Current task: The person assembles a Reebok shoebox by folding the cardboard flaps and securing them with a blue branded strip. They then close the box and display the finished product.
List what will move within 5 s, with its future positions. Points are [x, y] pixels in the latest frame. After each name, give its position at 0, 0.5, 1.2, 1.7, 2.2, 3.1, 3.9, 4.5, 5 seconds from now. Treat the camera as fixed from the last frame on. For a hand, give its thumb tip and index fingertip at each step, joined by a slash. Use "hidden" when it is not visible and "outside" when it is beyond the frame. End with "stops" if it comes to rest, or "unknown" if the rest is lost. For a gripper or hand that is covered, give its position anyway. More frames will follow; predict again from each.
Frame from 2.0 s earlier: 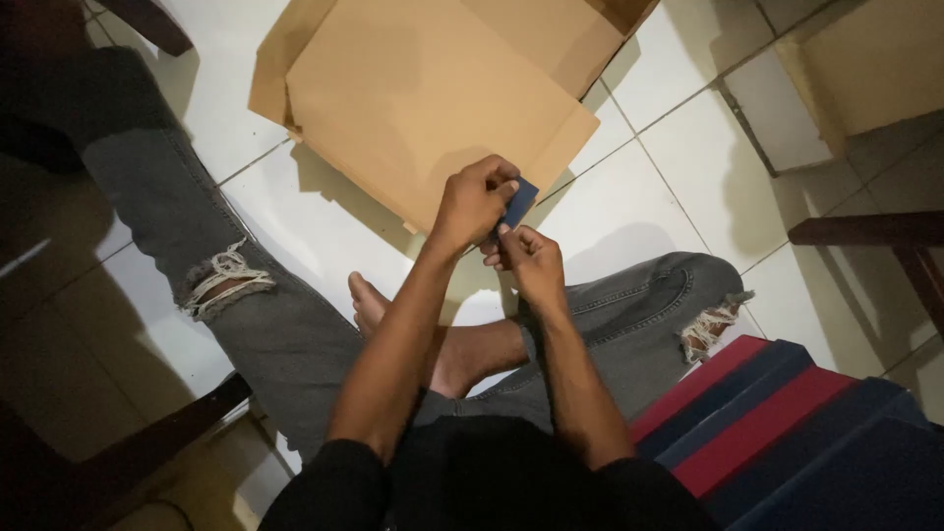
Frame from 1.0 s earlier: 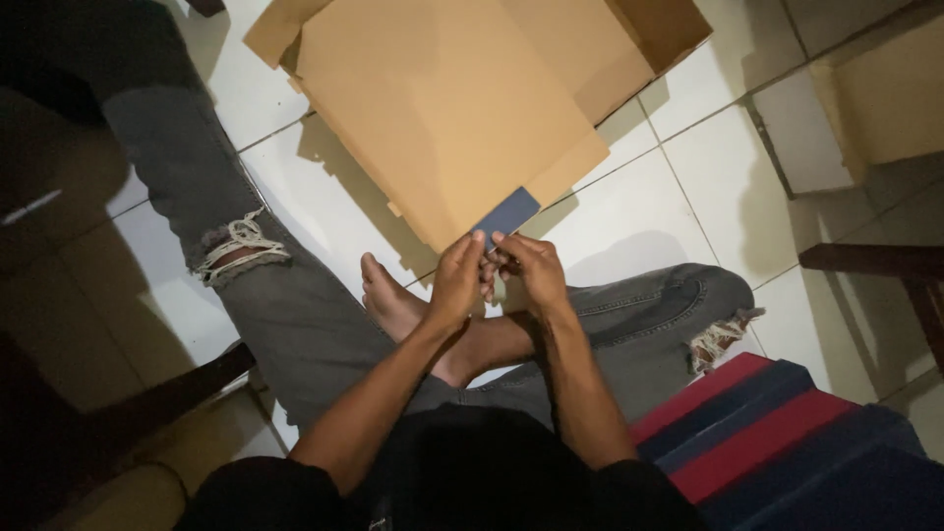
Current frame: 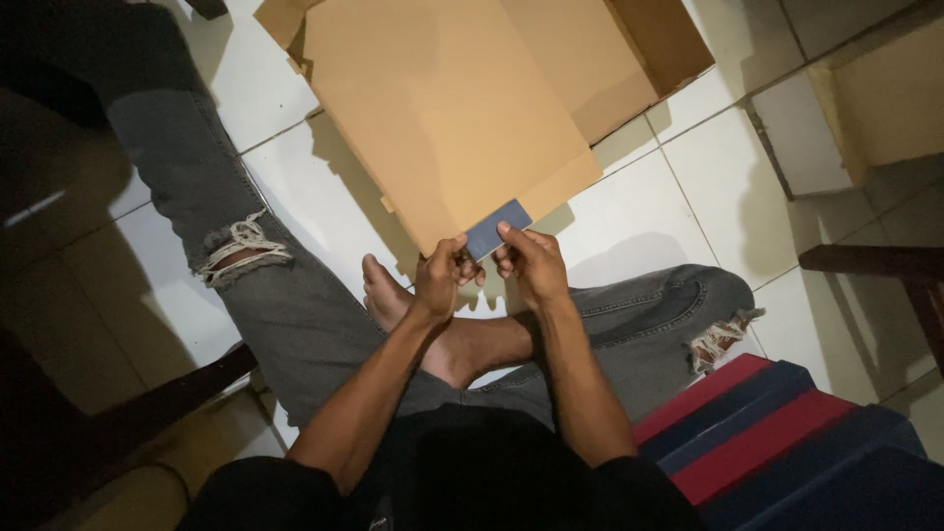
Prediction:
left hand: [464, 236]/[468, 260] [477, 247]/[479, 270] [478, 253]/[476, 268] [468, 262]/[449, 236] [453, 245]/[458, 229] [465, 238]/[458, 224] [476, 229]/[484, 223] [487, 245]/[485, 247] [445, 236]/[449, 270]
right hand: [502, 225]/[507, 249] [503, 224]/[508, 248] [499, 221]/[500, 244] [515, 214]/[514, 234] [496, 222]/[500, 219] [488, 226]/[491, 223] [494, 226]/[500, 225] [497, 223]/[505, 223] [474, 223]/[479, 231]

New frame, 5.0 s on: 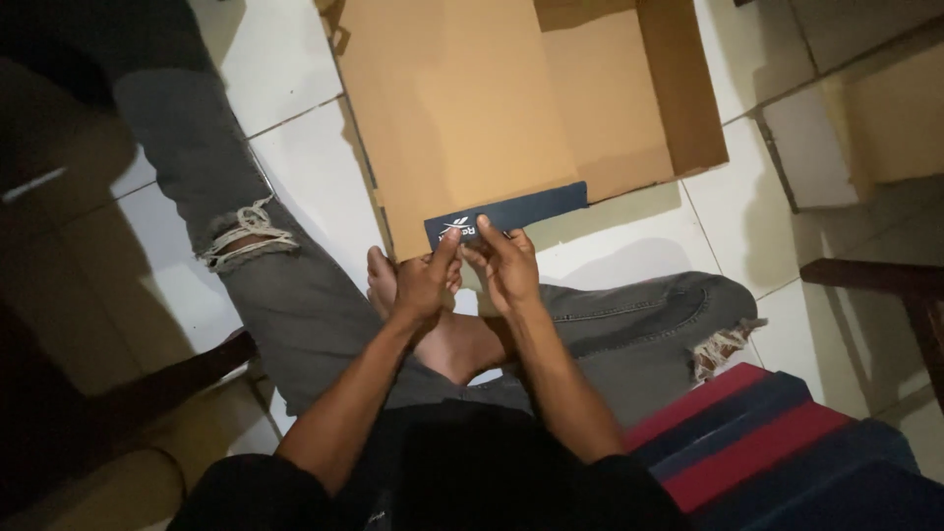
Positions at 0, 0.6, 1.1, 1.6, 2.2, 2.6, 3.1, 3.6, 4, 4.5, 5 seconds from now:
Reebok cardboard shoebox: [513, 91] [507, 96] [509, 97] [506, 99] [507, 97] [507, 96] [506, 98] [506, 98] [496, 94] [569, 115] [581, 118]
left hand: [454, 232]/[456, 267] [447, 223]/[439, 256] [457, 230]/[439, 265] [448, 233]/[432, 267] [442, 226]/[433, 256] [448, 228]/[438, 259] [448, 230]/[442, 258] [452, 233]/[444, 265] [458, 237]/[455, 265] [380, 202]/[365, 163] [401, 148]/[413, 116]
right hand: [483, 221]/[487, 229] [468, 227]/[463, 239] [495, 219]/[486, 236] [518, 207]/[508, 229] [551, 208]/[519, 215] [563, 215]/[541, 235] [555, 205]/[535, 230] [527, 208]/[520, 228] [505, 213]/[506, 235] [650, 198]/[636, 209] [661, 206]/[650, 216]

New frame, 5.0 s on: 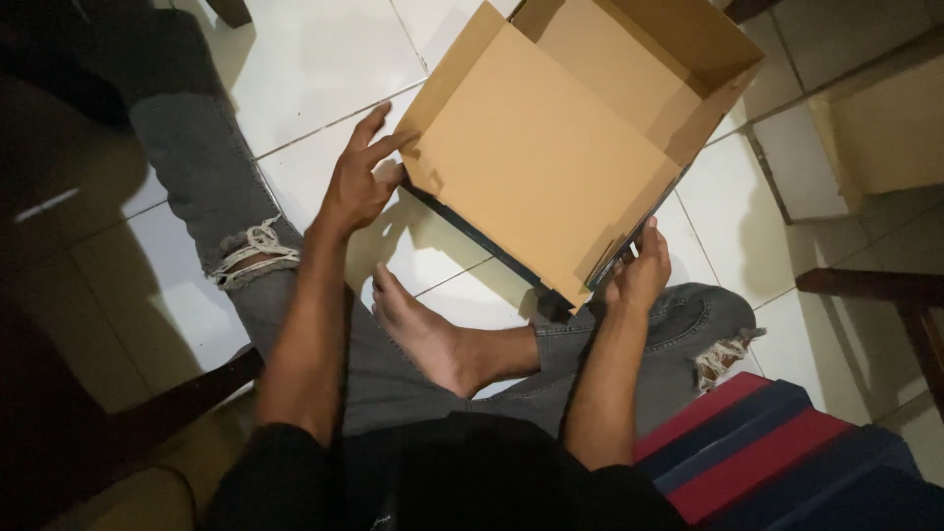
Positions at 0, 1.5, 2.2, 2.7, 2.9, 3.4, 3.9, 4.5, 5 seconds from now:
Reebok cardboard shoebox: [575, 136] [532, 139] [477, 101] [469, 112] [479, 114] [508, 115] [474, 110] [471, 109] [462, 101]
left hand: [402, 166]/[413, 136] [398, 236]/[396, 234] [407, 231]/[414, 219] [440, 232]/[443, 230] [462, 233]/[460, 233] [500, 221]/[495, 225] [514, 222]/[507, 239] [534, 234]/[522, 264] [526, 223]/[518, 246]
right hand: [655, 219]/[645, 229] [393, 236]/[411, 193] [424, 238]/[417, 212] [459, 257]/[443, 234] [489, 248]/[477, 226] [470, 281]/[473, 314] [535, 235]/[523, 256] [540, 227]/[532, 266] [552, 232]/[525, 257]

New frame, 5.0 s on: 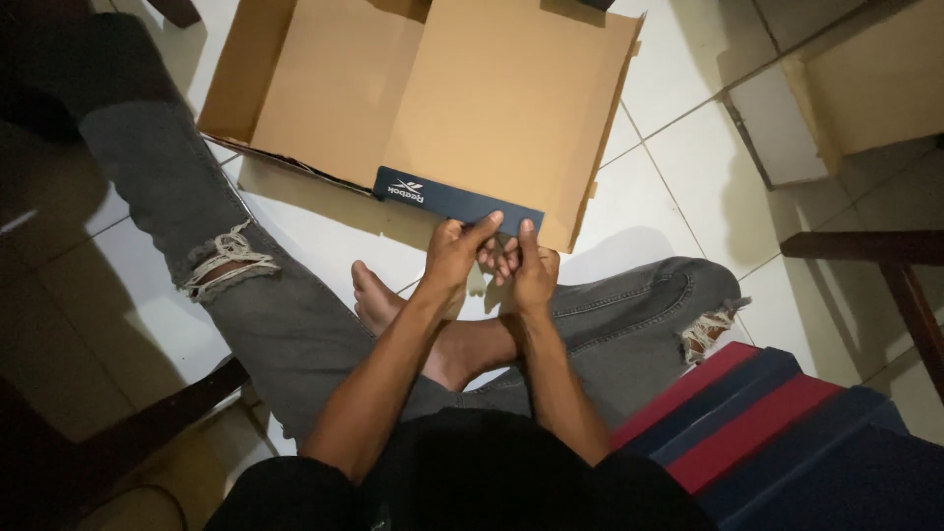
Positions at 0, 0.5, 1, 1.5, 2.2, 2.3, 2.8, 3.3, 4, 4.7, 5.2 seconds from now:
Reebok cardboard shoebox: [425, 96] [438, 101] [451, 107] [452, 109] [449, 107] [446, 105] [415, 96] [394, 92] [384, 87] [386, 91] [390, 93]
left hand: [500, 216]/[494, 240] [461, 200]/[470, 233] [450, 200]/[463, 240] [424, 196]/[454, 237] [405, 194]/[450, 230] [399, 193]/[441, 225] [421, 193]/[430, 220] [461, 210]/[457, 244] [472, 217]/[460, 248] [477, 217]/[478, 225] [477, 219]/[476, 222]
right hand: [527, 222]/[503, 250] [526, 217]/[504, 252] [521, 215]/[513, 240] [523, 212]/[517, 235] [522, 211]/[513, 236] [519, 213]/[507, 239] [511, 217]/[499, 246] [486, 220]/[468, 253] [496, 221]/[464, 257] [494, 225]/[492, 233] [495, 221]/[490, 233]

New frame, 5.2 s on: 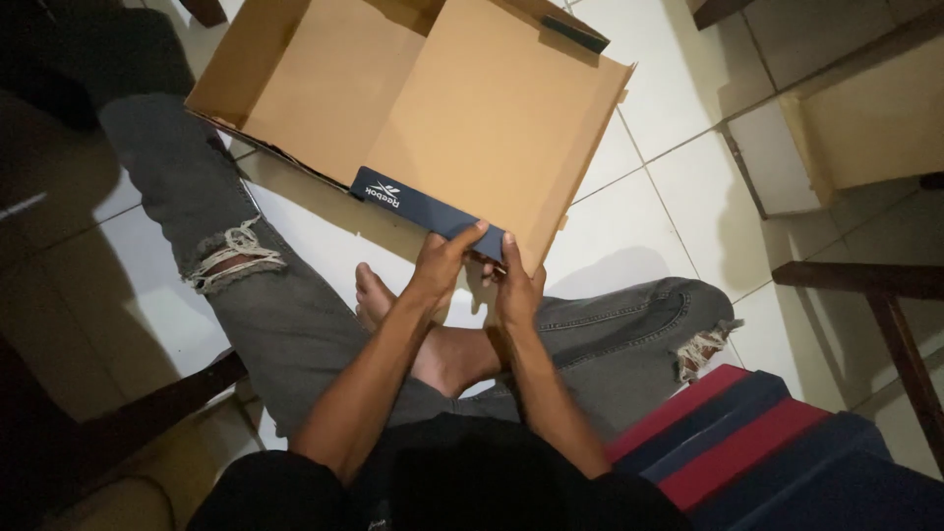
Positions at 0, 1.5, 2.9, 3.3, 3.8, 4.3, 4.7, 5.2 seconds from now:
Reebok cardboard shoebox: [416, 103] [416, 94] [477, 116] [476, 112] [472, 111] [470, 109] [471, 110] [452, 111]
left hand: [491, 229]/[489, 233] [412, 231]/[422, 219] [418, 239]/[419, 209] [434, 241]/[413, 206] [438, 245]/[383, 208] [433, 237]/[390, 205] [434, 235]/[386, 203] [385, 243]/[346, 199]
right hand: [509, 232]/[502, 244] [579, 235]/[543, 216] [566, 245]/[572, 234] [548, 244]/[546, 222] [519, 260]/[541, 231] [513, 260]/[535, 231] [509, 266]/[519, 245] [617, 224]/[579, 210]

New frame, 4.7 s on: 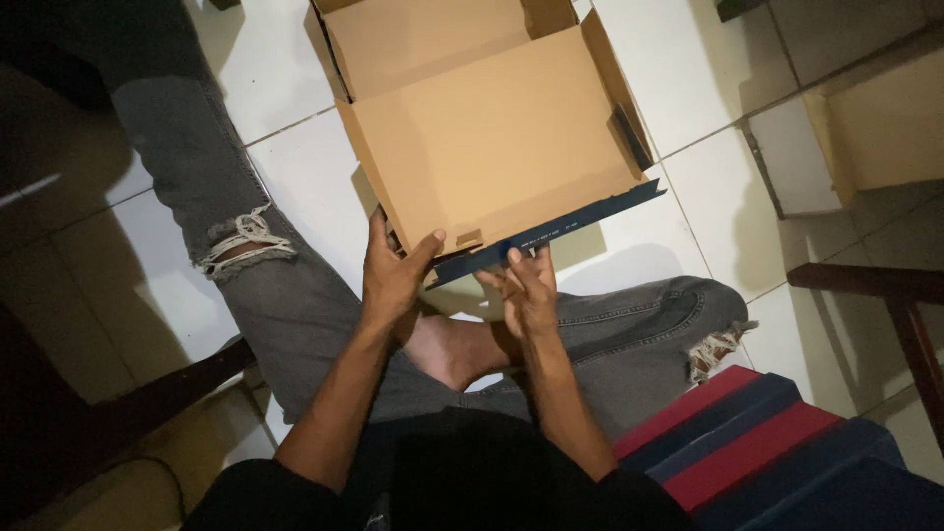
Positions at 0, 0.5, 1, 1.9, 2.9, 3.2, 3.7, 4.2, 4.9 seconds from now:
Reebok cardboard shoebox: [481, 100] [461, 100] [471, 105] stops
left hand: [440, 227]/[392, 194] [391, 234]/[353, 188] [361, 204]/[349, 177] [338, 191]/[341, 176] [338, 222]/[315, 167] [363, 239]/[343, 205] [360, 228]/[342, 214] [361, 224]/[343, 209] [369, 222]/[349, 195]
right hand: [515, 260]/[526, 239] [627, 221]/[588, 205] [613, 232]/[609, 222] [541, 295]/[565, 246] [562, 260]/[581, 245] [567, 256]/[589, 239] [578, 251]/[599, 225] [579, 249]/[600, 229] [581, 246]/[590, 229]

